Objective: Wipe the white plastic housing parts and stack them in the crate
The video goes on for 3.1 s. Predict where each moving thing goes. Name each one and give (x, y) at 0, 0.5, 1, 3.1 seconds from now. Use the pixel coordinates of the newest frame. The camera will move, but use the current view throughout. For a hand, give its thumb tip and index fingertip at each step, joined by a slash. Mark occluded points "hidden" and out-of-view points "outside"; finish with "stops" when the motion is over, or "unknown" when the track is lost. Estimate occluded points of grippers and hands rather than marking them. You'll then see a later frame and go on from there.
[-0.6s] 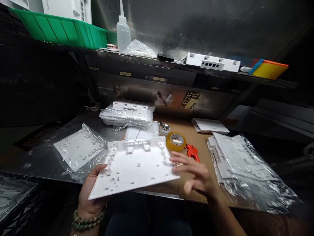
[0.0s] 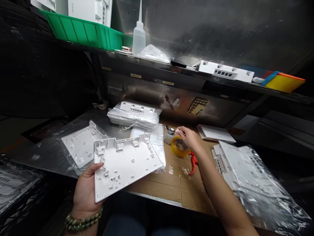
white plastic router housing: (127, 164) (135, 159) (140, 158) hidden
small white wiping cloth: (178, 132) (171, 129) (131, 183) (176, 145)
left hand: (107, 167)/(112, 153) (116, 158)/(124, 147) (127, 156)/(136, 144) unknown
right hand: (178, 133)/(176, 132) (174, 129)/(172, 132) (133, 186)/(130, 179) (181, 146)/(178, 144)

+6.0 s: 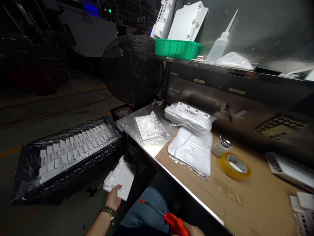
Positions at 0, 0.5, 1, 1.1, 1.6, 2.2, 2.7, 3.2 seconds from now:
white plastic router housing: (121, 178) (133, 179) (151, 179) (174, 188) (259, 223) (263, 231) (244, 222) (190, 190)
clear plastic bag: (191, 149) (191, 149) (191, 149) (191, 149) (191, 149) (195, 147) (190, 151) (199, 157)

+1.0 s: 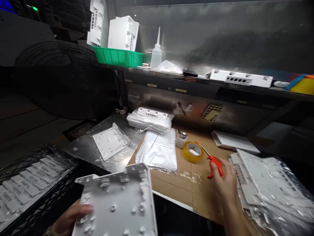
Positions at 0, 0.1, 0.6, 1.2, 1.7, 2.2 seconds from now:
white plastic router housing: (118, 205) (141, 202) (212, 193) (217, 197) (205, 198) (156, 196)
clear plastic bag: (158, 150) (158, 150) (158, 150) (160, 147) (158, 153) (163, 157)
left hand: (93, 204)/(98, 200) (118, 193)/(124, 186) (159, 165)/(159, 162) (159, 161)/(158, 159) (158, 148)/(154, 148) (175, 174)/(168, 166)
right hand: (212, 163)/(216, 159) (194, 183)/(187, 174) (252, 206)/(235, 195) (252, 210)/(236, 201) (239, 207)/(224, 198) (189, 182)/(175, 176)

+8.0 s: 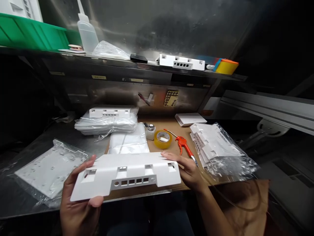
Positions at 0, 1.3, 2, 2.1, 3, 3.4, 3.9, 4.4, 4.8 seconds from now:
white plastic router housing: (128, 173) (112, 185) (106, 189) (107, 190) (118, 179) (122, 176) (120, 176) (115, 172) (122, 182)
small white wiping cloth: (163, 139) (163, 132) (149, 156) (143, 164) (129, 181) (130, 185) (98, 231) (159, 190) (185, 156)
left hand: (106, 193)/(90, 165) (82, 187)/(93, 173) (71, 192)/(80, 187) (70, 195)/(78, 185) (89, 191)/(93, 169) (92, 186)/(101, 167) (95, 182)/(106, 164) (43, 195)/(90, 159) (32, 208)/(92, 164)
right hand: (172, 165)/(165, 156) (163, 131)/(164, 133) (151, 161)/(149, 156) (148, 166)/(145, 160) (135, 182)/(132, 177) (137, 186)/(133, 180) (111, 224)/(106, 221) (163, 191)/(157, 184) (186, 155)/(184, 149)

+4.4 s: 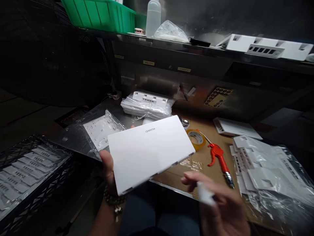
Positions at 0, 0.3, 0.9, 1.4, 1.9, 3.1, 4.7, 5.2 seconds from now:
white plastic router housing: (150, 152) (154, 163) (156, 168) (165, 159) (179, 162) (162, 154) (144, 158) (151, 167)
small white wiping cloth: (205, 194) (233, 170) (208, 161) (235, 161) (222, 159) (145, 189) (194, 173) (215, 148)
left hand: (102, 146)/(132, 132) (96, 152)/(133, 137) (106, 156)/(135, 140) (152, 160)/(150, 158) (157, 169)/(160, 165) (154, 151)/(158, 139) (127, 159)/(129, 142) unknown
right hand: (208, 199)/(201, 186) (237, 169)/(233, 160) (211, 162)/(201, 155) (238, 161)/(227, 153) (230, 157)/(217, 152) (153, 191)/(147, 186) (200, 177)/(197, 172) (220, 153)/(218, 148)

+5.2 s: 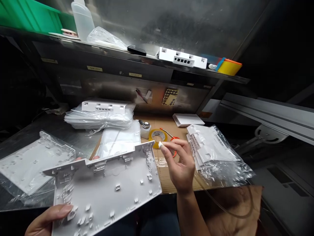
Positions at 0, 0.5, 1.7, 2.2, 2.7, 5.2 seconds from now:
white plastic router housing: (111, 185) (120, 194) (122, 199) (127, 186) (100, 191) hidden
small white wiping cloth: (160, 145) (167, 142) (126, 157) (168, 126) hidden (159, 139)
right hand: (165, 148)/(162, 144) (167, 144)/(166, 141) (125, 166)/(118, 161) (165, 129)/(166, 128) (174, 147)/(178, 146) unknown

